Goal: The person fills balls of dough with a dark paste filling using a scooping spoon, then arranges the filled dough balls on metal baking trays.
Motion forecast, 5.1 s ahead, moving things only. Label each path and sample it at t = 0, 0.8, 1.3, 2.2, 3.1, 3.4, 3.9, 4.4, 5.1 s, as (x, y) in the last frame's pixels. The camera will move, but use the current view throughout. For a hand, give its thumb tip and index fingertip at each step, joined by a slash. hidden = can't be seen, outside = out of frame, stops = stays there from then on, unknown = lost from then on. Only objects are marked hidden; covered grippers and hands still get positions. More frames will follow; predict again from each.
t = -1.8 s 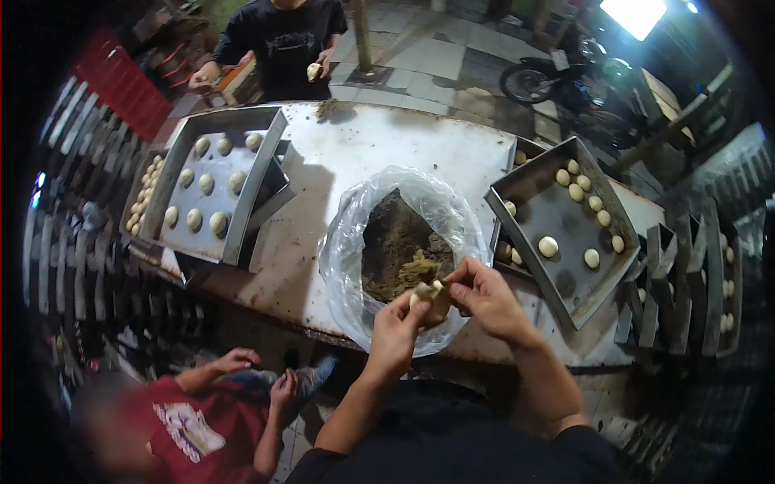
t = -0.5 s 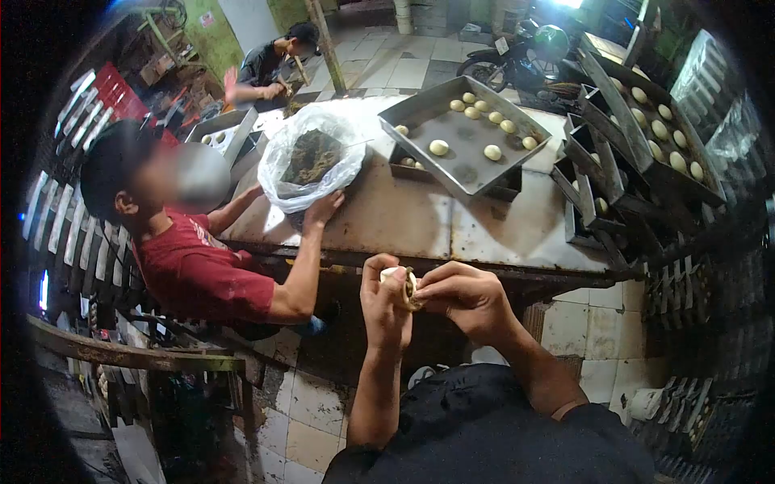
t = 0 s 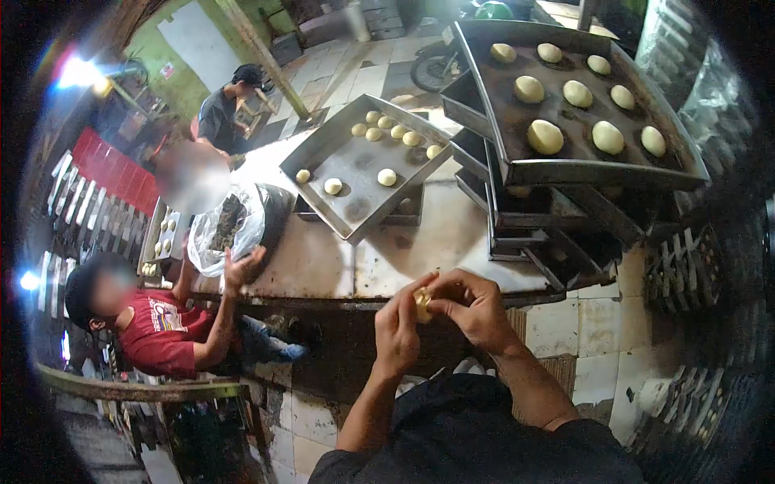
pale dough ball: (421, 304) (359, 182) (342, 148) stops
pale dough ball: (303, 177) (303, 177) (297, 214) (291, 307) (266, 284) (278, 297) (302, 322) (283, 291) (252, 258)
metal spoon: hidden (246, 223) (246, 223) (246, 223) (230, 246) (243, 249) (273, 254) (250, 235) (253, 246)
left hand: (410, 291)/(426, 277) (324, 177)/(323, 177) (303, 175)/(299, 173) (276, 303)/(287, 301) (251, 276)/(260, 277) (259, 268)/(266, 266) (287, 311)/(296, 311) (268, 281)/(278, 280) (236, 252)/(246, 250)
right hand: (429, 308)/(428, 293) (327, 174)/(332, 169) (326, 143)/(321, 130) (278, 292)/(281, 290) (217, 234)/(229, 226) (205, 253)/(219, 255) (269, 261)/(265, 261) (250, 237)/(248, 231) (236, 237)/(236, 239)

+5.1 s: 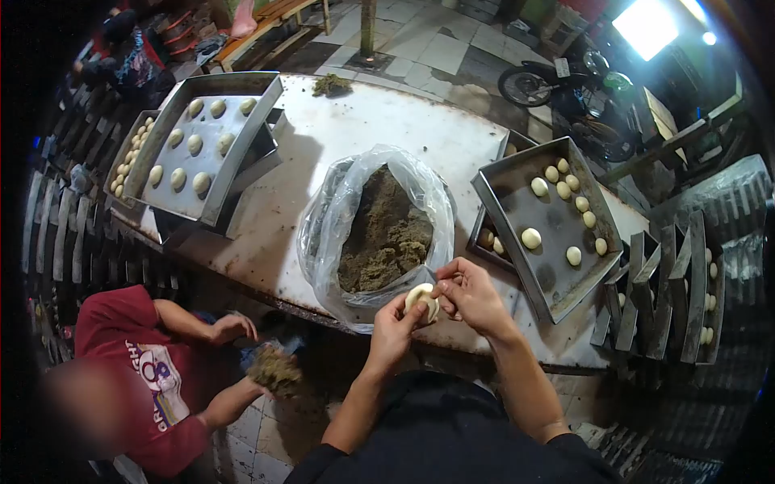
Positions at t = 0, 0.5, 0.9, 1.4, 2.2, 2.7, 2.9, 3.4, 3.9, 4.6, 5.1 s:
pale dough ball: (421, 302) (304, 290) (483, 406) (614, 418) (592, 284) (565, 215) (561, 219) stops
pale dough ball: (563, 190) (563, 190) (563, 190) (563, 190) (563, 190) (563, 190) (563, 190) (534, 301) (429, 391) (288, 313) (389, 303)
metal spoon: (443, 294) (391, 248) (413, 267) (413, 267) (413, 267) (413, 267) (413, 267) (413, 267) (413, 267) (421, 272) (428, 276)
left hand: (423, 303)/(426, 294) (277, 307)/(291, 282) (494, 431)/(482, 400) (623, 432)/(627, 420) (579, 280)/(574, 288) (566, 212)/(556, 186) (541, 239)/(541, 227) (550, 313)/(550, 302) (421, 410)/(426, 388) (284, 310)/(294, 300) (395, 301)/(393, 287)
right hand: (442, 284)/(438, 286) (413, 269)/(408, 267) (511, 434)/(505, 418) (619, 440)/(630, 432) (569, 296)/(570, 282) (570, 216)/(575, 205) (573, 190)/(575, 196) (583, 358)/(588, 349) (469, 342)/(472, 331) (376, 239)/(369, 231) (430, 272)/(427, 269)

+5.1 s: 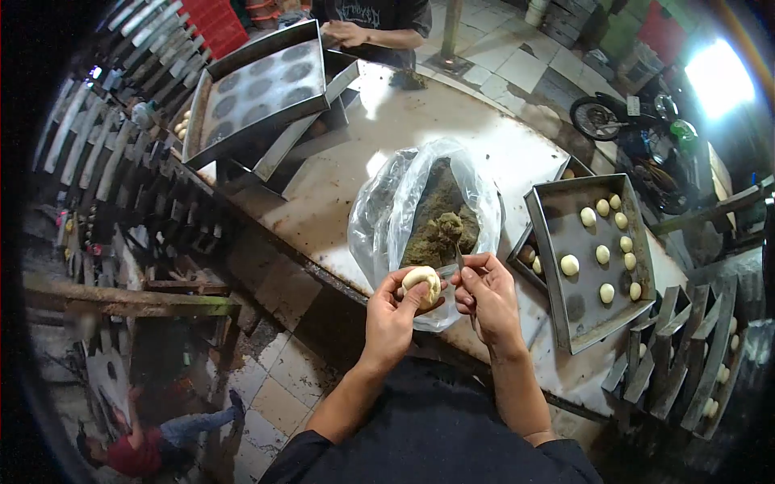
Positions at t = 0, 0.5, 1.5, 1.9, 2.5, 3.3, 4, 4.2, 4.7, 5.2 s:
pale dough ball: (420, 286) (380, 266) outside (540, 453) (560, 414) (576, 376) (583, 312) stops
pale dough ball: (630, 260) (630, 260) (630, 260) (630, 260) (630, 260) (633, 345) (428, 286) (338, 181) (299, 223) (345, 261)
metal spoon: (463, 271) (444, 253) hidden hidden hidden hidden hidden (431, 248) (412, 213) (414, 251)
left hand: (426, 284)/(428, 272) (357, 275)/(376, 260) outside (559, 478)/(554, 471) (600, 369)/(606, 355) (636, 352)/(632, 342) (427, 283)/(435, 277) (346, 179)/(340, 175) (298, 217)/(311, 217) (348, 260)/(357, 259)
right hand: (465, 266)/(463, 263) (470, 273)/(461, 271) outside (555, 475)/(561, 464) (558, 382)/(561, 379) (585, 375)/(588, 375) (482, 317)/(482, 308) (436, 267)/(440, 257) (414, 226)/(411, 216) (411, 246)/(407, 240)

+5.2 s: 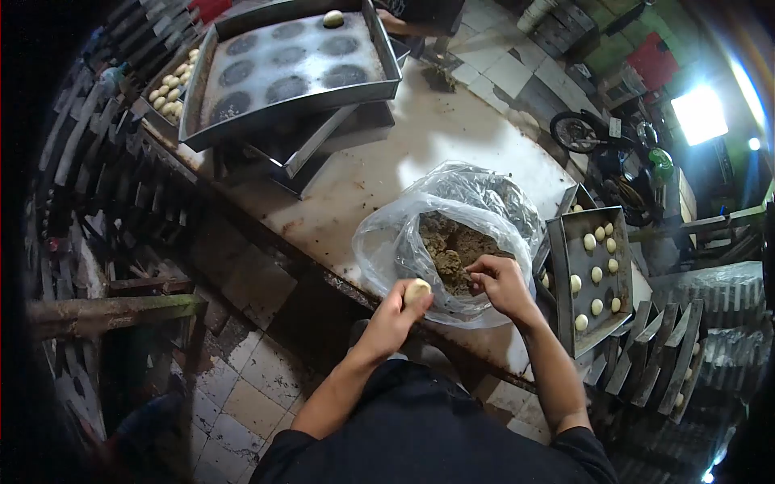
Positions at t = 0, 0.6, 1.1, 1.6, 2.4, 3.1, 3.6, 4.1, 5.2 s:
pale dough ball: (417, 292) (424, 286) (399, 403) outside (594, 435) (592, 343) (568, 240) stops
pale dough ball: (613, 265) (613, 265) (613, 265) (613, 265) (613, 265) (613, 265) (613, 265) (586, 326) (315, 319)
metal spoon: (470, 276) (485, 273) hidden hidden hidden hidden (511, 295) (511, 295) hidden
left hand: (427, 292)/(427, 288) (413, 296)/(429, 274) (392, 416)/(401, 397) outside (607, 446)/(609, 436) (608, 352)/(607, 347) (591, 297)/(593, 264) (606, 337)/(603, 330) (316, 316)/(324, 314)
right hand: (475, 274)/(470, 267) (514, 292)/(513, 293) (442, 430)/(430, 426) outside (606, 443)/(608, 439) (610, 349)/(608, 333) (585, 251)/(589, 238) (601, 334)/(610, 333) (480, 265)/(478, 255)

